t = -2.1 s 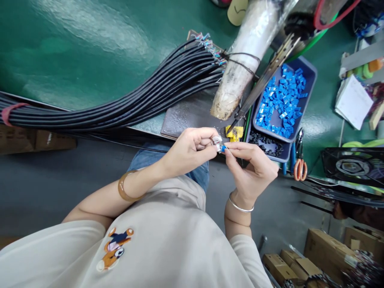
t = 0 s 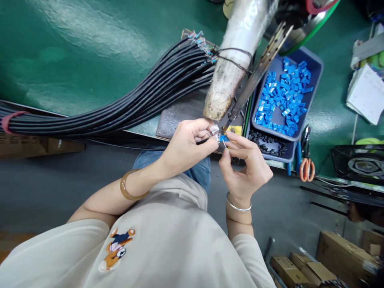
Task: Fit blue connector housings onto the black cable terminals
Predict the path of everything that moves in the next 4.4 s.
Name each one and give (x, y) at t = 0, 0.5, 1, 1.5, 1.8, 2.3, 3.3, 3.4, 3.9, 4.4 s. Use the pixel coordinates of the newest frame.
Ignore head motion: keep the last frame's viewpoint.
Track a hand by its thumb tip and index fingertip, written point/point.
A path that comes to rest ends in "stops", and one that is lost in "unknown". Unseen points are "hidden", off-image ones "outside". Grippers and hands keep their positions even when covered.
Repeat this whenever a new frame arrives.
blue connector housing: (224, 139) (226, 138) (227, 145) (227, 156) (225, 155) (226, 156) (225, 146) (225, 147) (225, 145) (223, 142)
left hand: (217, 141)/(211, 144) (220, 138)/(217, 144) (220, 149)/(216, 151) (214, 159)/(221, 157) (211, 159)/(215, 155) (215, 161)/(216, 152) (217, 152)/(212, 146) (216, 152)/(212, 145) (214, 151)/(214, 146) (214, 145)/(210, 143)
right hand: (224, 151)/(225, 155) (225, 148)/(226, 149) (230, 149)/(232, 151) (231, 149)/(233, 153) (229, 151)/(231, 154) (229, 151)/(230, 154) (238, 158)/(244, 153) (236, 156)/(241, 155) (227, 151)/(229, 150) (224, 148)/(226, 147)

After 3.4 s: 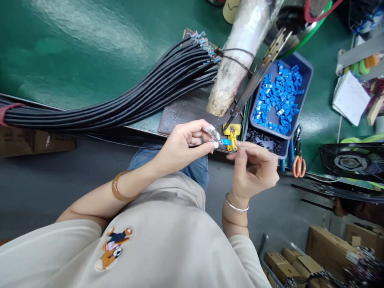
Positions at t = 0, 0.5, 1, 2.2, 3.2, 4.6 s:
blue connector housing: (226, 142) (226, 141) (224, 138) (224, 131) (226, 147) (227, 143)
left hand: (218, 148)/(214, 140) (216, 146)/(216, 142) (216, 141)/(211, 139) (217, 139)/(213, 134) (221, 150)/(216, 146) (217, 146)/(212, 140)
right hand: (237, 151)/(242, 150) (228, 147)/(230, 146) (225, 144)/(227, 143) (224, 143)/(228, 145) (229, 153)/(226, 142) (224, 151)/(222, 142)

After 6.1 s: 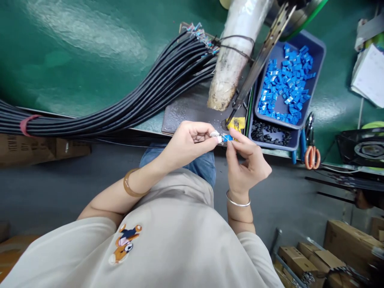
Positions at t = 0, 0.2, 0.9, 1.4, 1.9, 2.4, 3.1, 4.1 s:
blue connector housing: (227, 138) (228, 132) (230, 126) (230, 127) (229, 126) (231, 126) (231, 124) (226, 135)
left hand: (223, 140)/(216, 147) (222, 136)/(218, 142) (225, 129)/(221, 134) (224, 129)/(220, 135) (222, 129)/(218, 133) (225, 129)/(220, 133) (225, 129)/(220, 132) (215, 136)/(221, 134)
right hand: (227, 147)/(229, 145) (227, 143)/(231, 143) (230, 138)/(234, 141) (232, 137)/(236, 140) (231, 137)/(234, 140) (231, 137)/(233, 137) (231, 137)/(231, 139) (230, 140)/(229, 142)

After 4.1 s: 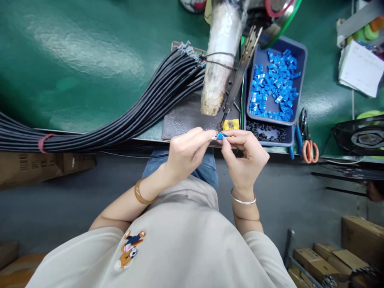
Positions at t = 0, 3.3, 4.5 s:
left hand: (210, 138)/(217, 136) (214, 144)/(211, 148) (218, 149)/(215, 142)
right hand: (225, 141)/(224, 143) (279, 135)/(282, 137) (222, 144)/(219, 138)

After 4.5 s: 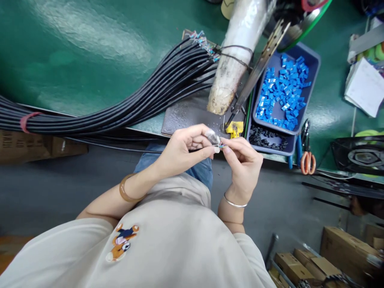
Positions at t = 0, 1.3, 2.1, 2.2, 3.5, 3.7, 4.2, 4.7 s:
left hand: (220, 151)/(217, 144) (220, 143)/(217, 147) (221, 146)/(222, 149) (222, 148)/(223, 149) (218, 154)/(215, 151) (218, 149)/(214, 150) (217, 148)/(213, 151) (218, 151)/(212, 154)
right hand: (224, 147)/(222, 139) (253, 146)/(258, 148) (227, 144)/(228, 145) (227, 144)/(228, 146) (223, 146)/(224, 149) (223, 146)/(223, 150) (225, 144)/(225, 140) (223, 151)/(220, 149)

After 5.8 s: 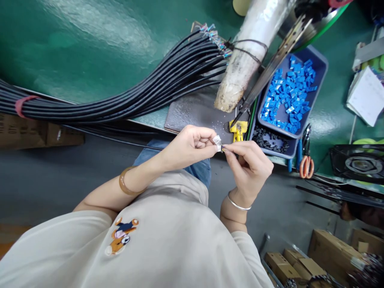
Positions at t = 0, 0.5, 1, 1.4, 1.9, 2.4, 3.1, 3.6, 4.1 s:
black cable: (150, 147) (150, 147) (151, 147) (150, 147) (164, 146) (125, 151) (147, 149) (160, 146) (158, 143)
blue connector housing: hidden hidden hidden hidden hidden hidden hidden (235, 140) (231, 132)
thin solder wire: hidden hidden hidden hidden (281, 169) hidden hidden hidden (233, 140)
left hand: (220, 151)/(215, 153) (220, 150)/(218, 150) (219, 151)/(217, 152) (221, 150)/(218, 152) (226, 178)/(229, 182) (210, 130)/(205, 129) (224, 138)/(219, 138) (224, 143)/(220, 143) (225, 138)/(221, 139)
right hand: (227, 150)/(224, 148) (232, 145)/(229, 147) (229, 149)/(226, 144) (243, 153)/(249, 140) (263, 152)/(265, 151) (290, 108)/(290, 109) (293, 104)/(293, 107) (234, 151)/(236, 149) (232, 145)/(234, 148)

